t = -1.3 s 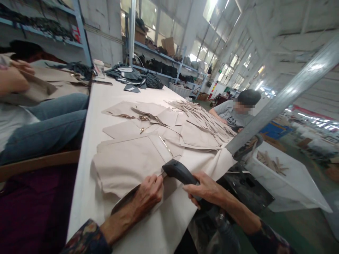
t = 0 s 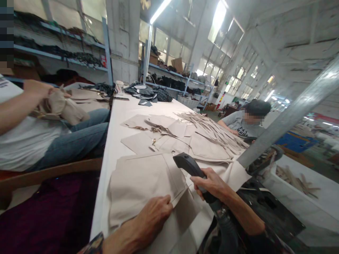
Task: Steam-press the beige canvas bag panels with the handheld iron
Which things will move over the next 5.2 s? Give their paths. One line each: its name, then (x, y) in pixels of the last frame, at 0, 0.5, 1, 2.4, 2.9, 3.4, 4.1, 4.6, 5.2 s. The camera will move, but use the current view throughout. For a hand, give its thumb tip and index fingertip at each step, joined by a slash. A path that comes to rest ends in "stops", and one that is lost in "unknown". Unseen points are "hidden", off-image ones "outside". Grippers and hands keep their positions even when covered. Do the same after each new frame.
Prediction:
black handheld iron with hose: (195, 171) (181, 167) (175, 167) (179, 160) (203, 173) (203, 171) (200, 186) (189, 174) (219, 178)
beige canvas bag panel: (148, 189) (153, 195) (151, 197) (152, 197) (99, 211) (38, 228) stops
beige canvas bag panel with zipper: (174, 146) (174, 146) (174, 146) (174, 146) (174, 146) (174, 146) (177, 166) (178, 171) (178, 173)
left hand: (165, 211)/(169, 218) (156, 157)/(159, 156) (156, 160)/(160, 159) (160, 158)/(158, 159) unknown
right hand: (190, 178)/(194, 185) (177, 171)/(181, 175) (172, 171)/(175, 176) (176, 166)/(179, 170) (198, 178)/(203, 186) (200, 177)/(203, 184) (200, 200)/(203, 206) (188, 183)/(190, 189) (218, 191)/(223, 200)

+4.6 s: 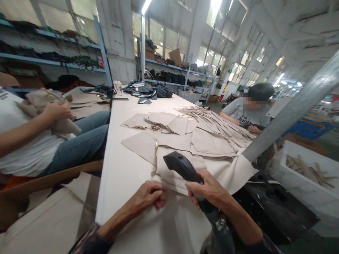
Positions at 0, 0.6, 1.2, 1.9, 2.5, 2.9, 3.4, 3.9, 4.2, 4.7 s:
black handheld iron with hose: (188, 172) (220, 175) (187, 180) (186, 168) (181, 170) (198, 171) (217, 180) (243, 189) (251, 192) (245, 205)
beige canvas bag panel with zipper: (177, 169) (180, 169) (178, 190) (178, 195) (179, 193) (188, 202) (198, 211) (208, 216) (186, 178) (156, 157)
left hand: (163, 188)/(161, 196) (159, 143)/(161, 146) (156, 159)/(156, 164) (155, 164)/(153, 171) (155, 169)/(156, 171) (172, 196)/(166, 201) (170, 186)/(165, 193) (176, 180)/(175, 186) (162, 142)/(162, 145) (173, 175)/(178, 177)
right hand: (186, 182)/(189, 188) (219, 190)/(225, 199) (183, 188)/(186, 193) (179, 174)/(184, 182) (176, 174)/(179, 181) (192, 175)/(194, 182) (214, 189)/(214, 194) (243, 215)/(246, 222) (248, 213)/(252, 225) (244, 224)/(249, 235)

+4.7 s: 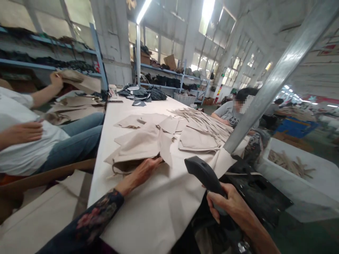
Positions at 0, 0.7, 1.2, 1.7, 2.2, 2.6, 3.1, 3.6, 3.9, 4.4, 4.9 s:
black handheld iron with hose: (209, 180) (184, 175) (178, 174) (187, 172) (192, 176) (204, 173) (195, 171) (198, 166) (198, 166) (166, 169) (151, 158)
beige canvas bag panel with zipper: (140, 147) (139, 151) (138, 150) (137, 150) (139, 153) (156, 152) (158, 153) (157, 154) (159, 154) (157, 152) (155, 149)
left hand: (157, 164)/(163, 167) (158, 168)/(159, 169) (156, 165)/(154, 169) (154, 163)/(152, 168) (150, 157)/(154, 157) (171, 165)/(173, 166) (171, 168)/(172, 165) (171, 168)/(172, 166) (154, 168)/(150, 164) (135, 164)/(139, 164) (140, 167)/(139, 169)
right hand: (206, 193)/(210, 201) (183, 183)/(186, 189) (177, 182)/(181, 188) (186, 180)/(188, 186) (193, 192)/(196, 198) (205, 187)/(203, 189) (192, 179)/(195, 187) (195, 171)/(198, 179) (196, 177)/(198, 183) (164, 179)/(168, 182) (149, 167)/(153, 171)

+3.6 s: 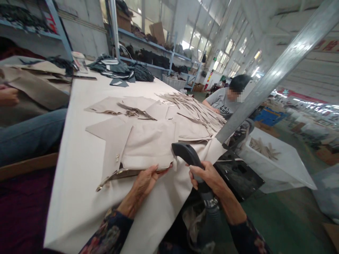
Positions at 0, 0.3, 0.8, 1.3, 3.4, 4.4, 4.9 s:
black handheld iron with hose: (193, 160) (194, 162) (155, 167) (135, 155) (135, 150) (168, 142) (171, 170)
beige canvas bag panel with zipper: (144, 147) (147, 147) (143, 144) (141, 141) (130, 138) (147, 137) (146, 144)
left hand: (161, 163)/(162, 159) (140, 163)/(136, 159) (115, 160)/(120, 160) (123, 163)/(120, 166) (118, 158)/(122, 157) (139, 175)/(148, 162) (137, 159)/(141, 163)
right hand: (190, 166)/(192, 174) (192, 175)/(194, 180) (153, 179)/(158, 181) (133, 166)/(139, 170) (138, 161)/(146, 164) (168, 159)/(173, 164) (174, 186)/(178, 188)

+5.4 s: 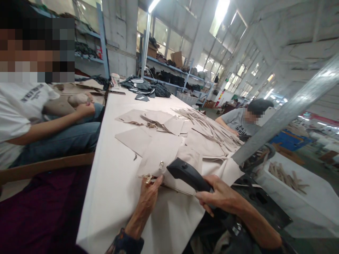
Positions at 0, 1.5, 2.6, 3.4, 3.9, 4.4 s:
black handheld iron with hose: (193, 179) (192, 172) (215, 189) (179, 185) (195, 188) (200, 181)
beige canvas bag panel with zipper: (171, 162) (173, 163) (166, 175) (165, 176) (117, 183) (48, 192)
left hand: (164, 175)/(163, 170) (165, 175)/(163, 167) (140, 173)/(138, 173) (143, 176)/(141, 164) unknown
right hand: (197, 195)/(201, 200) (194, 189)/(198, 195) (212, 199)/(215, 209) (179, 200)/(180, 202) (192, 197)/(195, 201) (198, 192)/(200, 197)

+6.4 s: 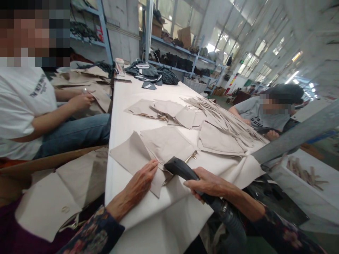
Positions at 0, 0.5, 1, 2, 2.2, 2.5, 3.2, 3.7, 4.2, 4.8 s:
black handheld iron with hose: (188, 175) (186, 176) (209, 158) (206, 149) (207, 150) (206, 149) (217, 167) (217, 205) (226, 197) (221, 193)
beige canvas bag panel with zipper: (155, 152) (155, 153) (152, 153) (152, 152) (150, 153) (152, 153) (152, 159) (160, 167) (185, 186) (195, 205)
left hand: (153, 176)/(164, 168) (148, 175)/(162, 167) (148, 174)/(161, 167) (148, 174)/(161, 166) (149, 173)/(161, 166) (149, 173)/(161, 166) (147, 172)/(157, 163) (148, 179)/(153, 181) (187, 167)/(187, 167) (195, 175)/(195, 166)
right hand: (187, 184)/(194, 190) (184, 188)/(191, 192) (201, 159)/(205, 164) (198, 149)/(203, 152) (200, 150)/(205, 154) (199, 150)/(204, 153) (214, 175)/(219, 184) (219, 227)/(225, 234) (229, 224)/(234, 234) (220, 212)/(224, 220)

